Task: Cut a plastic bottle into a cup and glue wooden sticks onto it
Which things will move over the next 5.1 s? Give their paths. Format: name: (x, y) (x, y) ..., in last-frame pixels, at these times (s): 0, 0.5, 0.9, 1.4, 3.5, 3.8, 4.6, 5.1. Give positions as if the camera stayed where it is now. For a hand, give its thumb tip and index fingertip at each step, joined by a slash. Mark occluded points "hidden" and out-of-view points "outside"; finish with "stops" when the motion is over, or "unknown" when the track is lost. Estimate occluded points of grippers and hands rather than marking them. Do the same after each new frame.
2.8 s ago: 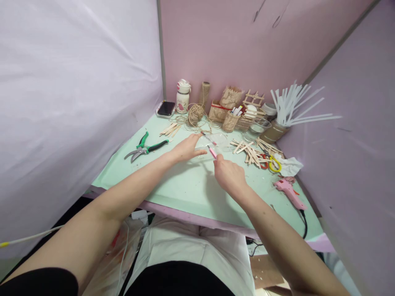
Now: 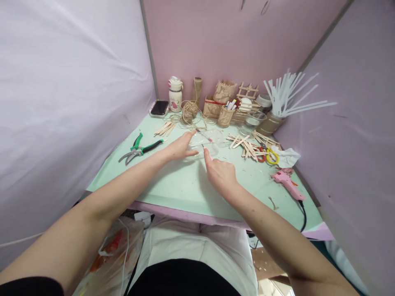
clear plastic bottle (cup part): (207, 143) (207, 143) (206, 143) (207, 143) (201, 140) (199, 141) (204, 141) (204, 141)
pink craft knife: (204, 149) (204, 153) (203, 156) (203, 156) (203, 139) (201, 141) (201, 144) (202, 145)
right hand: (212, 165)/(206, 149) (214, 171)/(207, 153) (213, 173)/(206, 156) (212, 173)/(206, 158) (211, 135)/(207, 136) (213, 148)/(204, 145) (210, 155)/(205, 145) (211, 163)/(205, 148)

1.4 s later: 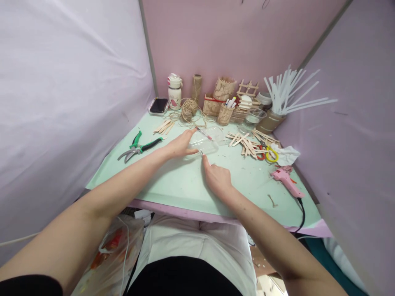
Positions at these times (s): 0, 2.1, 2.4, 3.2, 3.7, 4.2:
clear plastic bottle (cup part): (207, 141) (201, 139) (199, 140) (204, 140) stops
pink craft knife: (202, 155) (202, 138) (201, 140) (201, 142) (201, 144) (203, 146)
right hand: (211, 171)/(206, 156) (211, 133)/(207, 134) (213, 146)/(204, 143) (210, 154)/(205, 143) (211, 162)/(205, 146) (211, 163)/(205, 148)

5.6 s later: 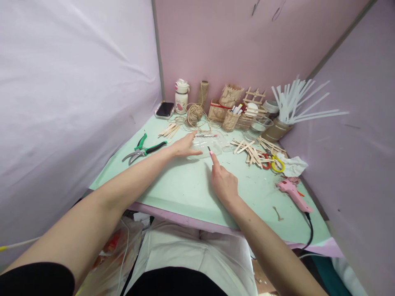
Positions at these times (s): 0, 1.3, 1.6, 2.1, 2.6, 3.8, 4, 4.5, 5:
left hand: (202, 154)/(198, 131) (203, 155)/(201, 132) (203, 155)/(201, 132) (204, 144)/(197, 139) (204, 157)/(202, 136) (201, 156)/(201, 136) (201, 155)/(200, 135) (205, 157)/(202, 134) (208, 154)/(205, 136)
right hand: (215, 170)/(214, 153) (215, 173)/(209, 158) (214, 172)/(209, 158) (221, 169)/(214, 153) (220, 162)/(213, 157) (217, 172)/(211, 155) (218, 174)/(211, 157) (224, 171)/(215, 154) (221, 153)/(213, 150)

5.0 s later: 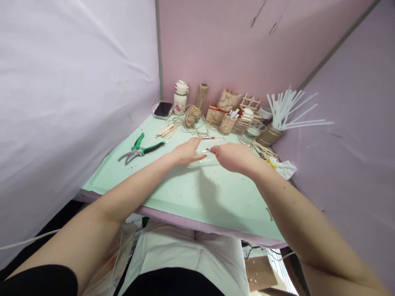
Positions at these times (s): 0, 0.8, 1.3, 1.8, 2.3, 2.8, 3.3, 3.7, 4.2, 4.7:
clear plastic bottle (cup part): (209, 152) (220, 154) (220, 154) (219, 153) (222, 156) (224, 156) (260, 190) stops
clear bottle top with yellow cap: hidden hidden hidden hidden hidden hidden (196, 146) (186, 148) (246, 209) hidden
pink craft knife: (209, 150) (213, 156) (214, 158) (217, 160) (217, 162) (212, 157) (215, 165) (217, 164) (359, 198) outside
left hand: (207, 156)/(204, 138) (209, 159)/(207, 139) (210, 159)/(207, 141) (210, 158)/(207, 140) (211, 160)/(209, 141) (210, 157)/(208, 139) (201, 148)/(197, 132) (188, 136)/(187, 125) (242, 219)/(245, 178) (296, 287)/(315, 253)
right hand: (221, 155)/(212, 152) (222, 173)/(216, 156) (223, 176)/(219, 158) (220, 171)/(221, 162) (220, 173)/(223, 172) (211, 168)/(216, 168) (218, 176)/(219, 178) (217, 175)/(217, 178) (329, 199)/(320, 193) (382, 253)/(370, 242)

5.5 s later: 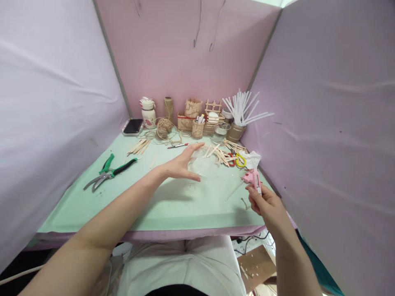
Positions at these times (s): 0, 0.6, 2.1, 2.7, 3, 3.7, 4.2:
clear plastic bottle (cup part): (204, 166) (162, 153) (161, 143) (161, 154) (171, 151) (153, 172) (143, 169)
pink craft knife: (256, 181) (193, 157) stops
left hand: (201, 180)/(206, 144) (172, 170)/(162, 139) (161, 150)/(156, 145) (156, 156)/(171, 148) (165, 162)/(165, 144) (149, 176)/(176, 170) (142, 172)/(174, 175)
right hand: (248, 186)/(250, 195) (196, 159)/(194, 158) (168, 158)/(163, 155) (172, 157)/(170, 148) (172, 156)/(181, 142) (182, 139)/(183, 142) (184, 120)/(185, 120)

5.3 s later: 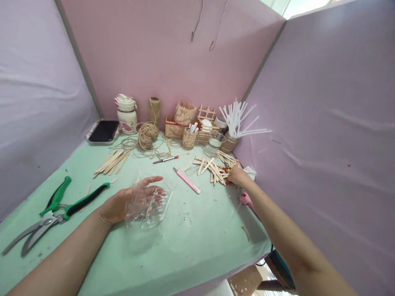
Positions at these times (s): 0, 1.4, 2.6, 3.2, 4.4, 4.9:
clear plastic bottle (cup part): (148, 204) (225, 185) (154, 185) (150, 194) (150, 199) (145, 203)
scissors with red and yellow handles: (228, 169) (236, 158) (200, 174) (186, 185) (185, 192) (186, 192)
left hand: (137, 191)/(160, 179) (219, 175)/(228, 182) (141, 174)/(160, 159) (142, 189)/(156, 169) (135, 195)/(159, 172) (130, 190)/(158, 173)
right hand: (229, 176)/(232, 170) (242, 175)/(243, 171) (191, 177)/(192, 176) (180, 191)/(186, 191) (181, 194)/(191, 198) (181, 196)/(192, 199)

